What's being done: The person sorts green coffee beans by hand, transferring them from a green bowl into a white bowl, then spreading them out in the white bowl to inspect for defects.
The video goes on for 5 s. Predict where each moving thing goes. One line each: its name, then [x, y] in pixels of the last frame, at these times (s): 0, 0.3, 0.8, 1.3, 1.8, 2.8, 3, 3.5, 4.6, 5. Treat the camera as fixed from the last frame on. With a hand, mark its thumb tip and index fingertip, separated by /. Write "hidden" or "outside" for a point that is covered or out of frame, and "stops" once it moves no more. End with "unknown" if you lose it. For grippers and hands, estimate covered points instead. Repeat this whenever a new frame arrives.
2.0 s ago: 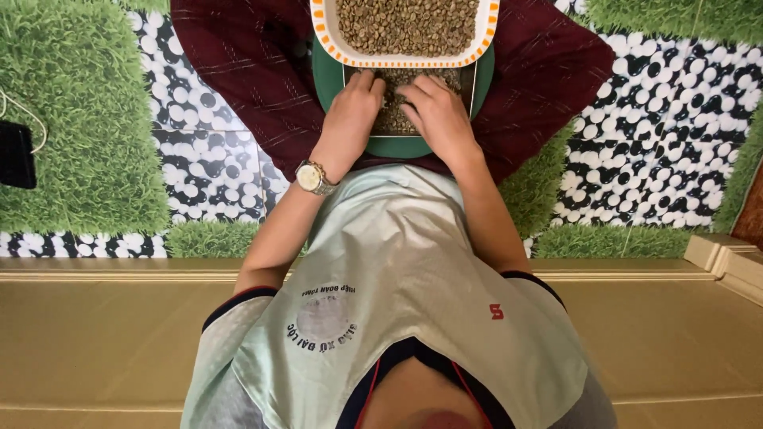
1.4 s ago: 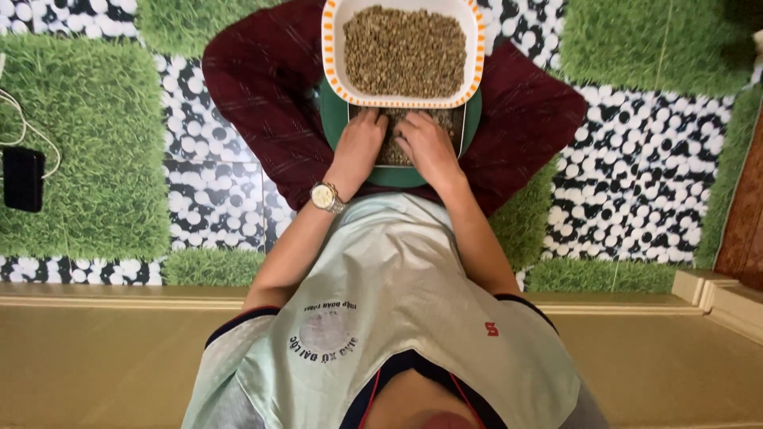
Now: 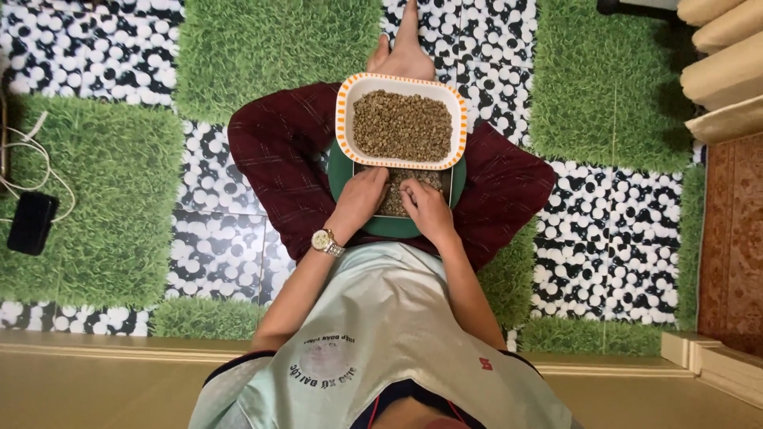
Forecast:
left hand: [387, 186]/[383, 185] [393, 187]/[384, 189] [389, 193]/[390, 188] [391, 193]/[386, 192] [392, 196]/[382, 197] [369, 200]/[367, 195] [372, 194]/[371, 191] [372, 189]/[371, 187] [369, 183]/[370, 181] [366, 185]/[371, 178]
right hand: [406, 194]/[403, 191] [405, 194]/[403, 191] [406, 191]/[405, 189] [403, 171]/[402, 168] [416, 165]/[415, 156] [396, 209]/[393, 193] [394, 203]/[392, 192] [394, 198]/[395, 195] [387, 201]/[391, 195] [393, 202]/[397, 197]

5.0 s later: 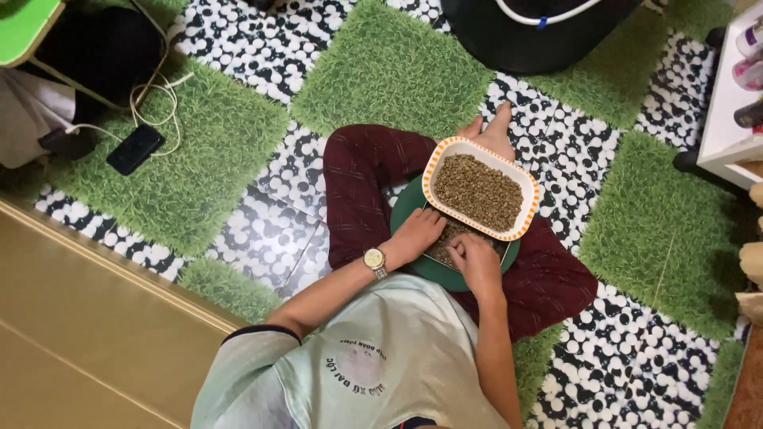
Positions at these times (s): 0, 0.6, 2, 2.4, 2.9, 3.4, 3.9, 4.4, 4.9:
pile of green coffee beans: [448, 244] [444, 243] [455, 245] [456, 250] [453, 250] [448, 254] [444, 251] [460, 261] [449, 253]
left hand: [431, 228]/[438, 224] [445, 200]/[454, 194] [433, 237]/[440, 235] [433, 237]/[441, 236] [435, 242]/[437, 239] [454, 234]/[457, 230] [450, 225]/[453, 220] [437, 250]/[440, 249] [438, 244]/[442, 243]
right hand: [450, 252]/[456, 250] [458, 245]/[463, 239] [465, 250]/[464, 248] [472, 240]/[475, 242] [461, 260]/[466, 250] [454, 262]/[458, 252] [455, 261]/[456, 255] [494, 227]/[497, 222] [453, 256]/[457, 246]

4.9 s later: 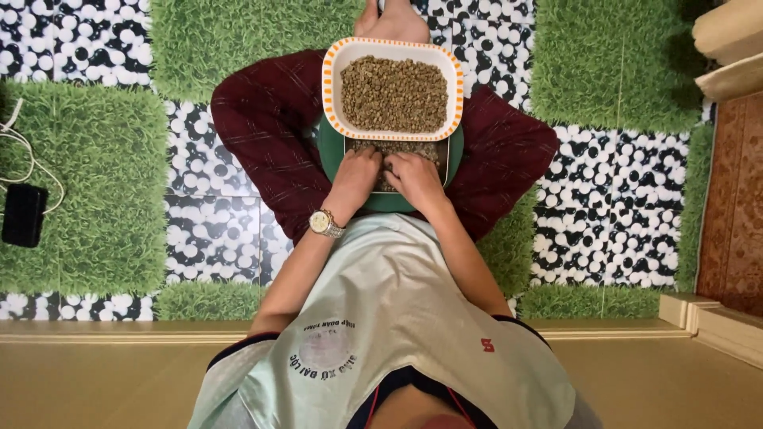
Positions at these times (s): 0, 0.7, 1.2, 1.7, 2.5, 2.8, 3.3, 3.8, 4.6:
left hand: [374, 164]/[378, 161] [373, 166]/[374, 167] [377, 146]/[375, 137] [386, 162]/[382, 153] [391, 155]/[382, 130] [392, 151]/[381, 135] [374, 176]/[388, 157] [374, 181]/[389, 157] [385, 174]/[382, 164]
right hand: [388, 171]/[389, 159] [395, 163]/[396, 161] [409, 157]/[411, 151] [399, 169]/[401, 161] [390, 165]/[408, 134] [395, 161]/[404, 133] [399, 174]/[393, 157] [407, 176]/[396, 156] [393, 171]/[393, 162]

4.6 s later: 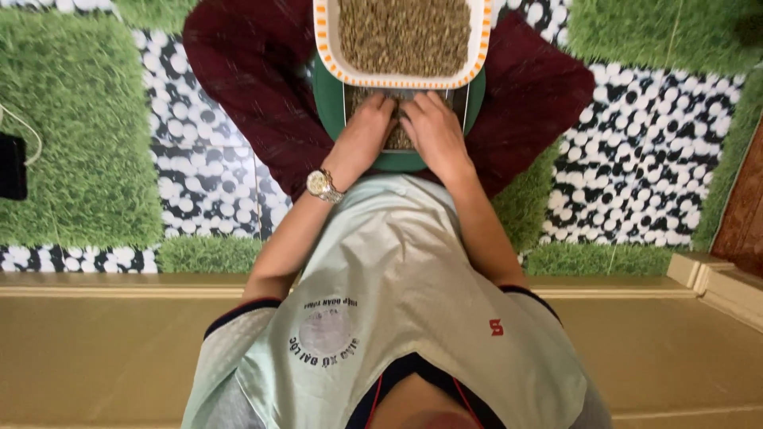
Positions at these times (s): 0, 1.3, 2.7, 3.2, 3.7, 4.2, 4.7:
pile of green coffee beans: [398, 129] [401, 129] [417, 129] [382, 126] [395, 132] [396, 130] [401, 126]
left hand: [394, 123]/[391, 110] [398, 124]/[393, 118] [403, 121]/[394, 123] [351, 0]/outside [386, 117]/[386, 112] [380, 113]/[391, 104] [377, 117]/[385, 103]
right hand: [404, 121]/[405, 110] [406, 122]/[410, 120] [441, 81]/[445, 75] [406, 127]/[412, 117] [402, 122]/[403, 110] [403, 125]/[404, 111] [420, 125]/[422, 121]

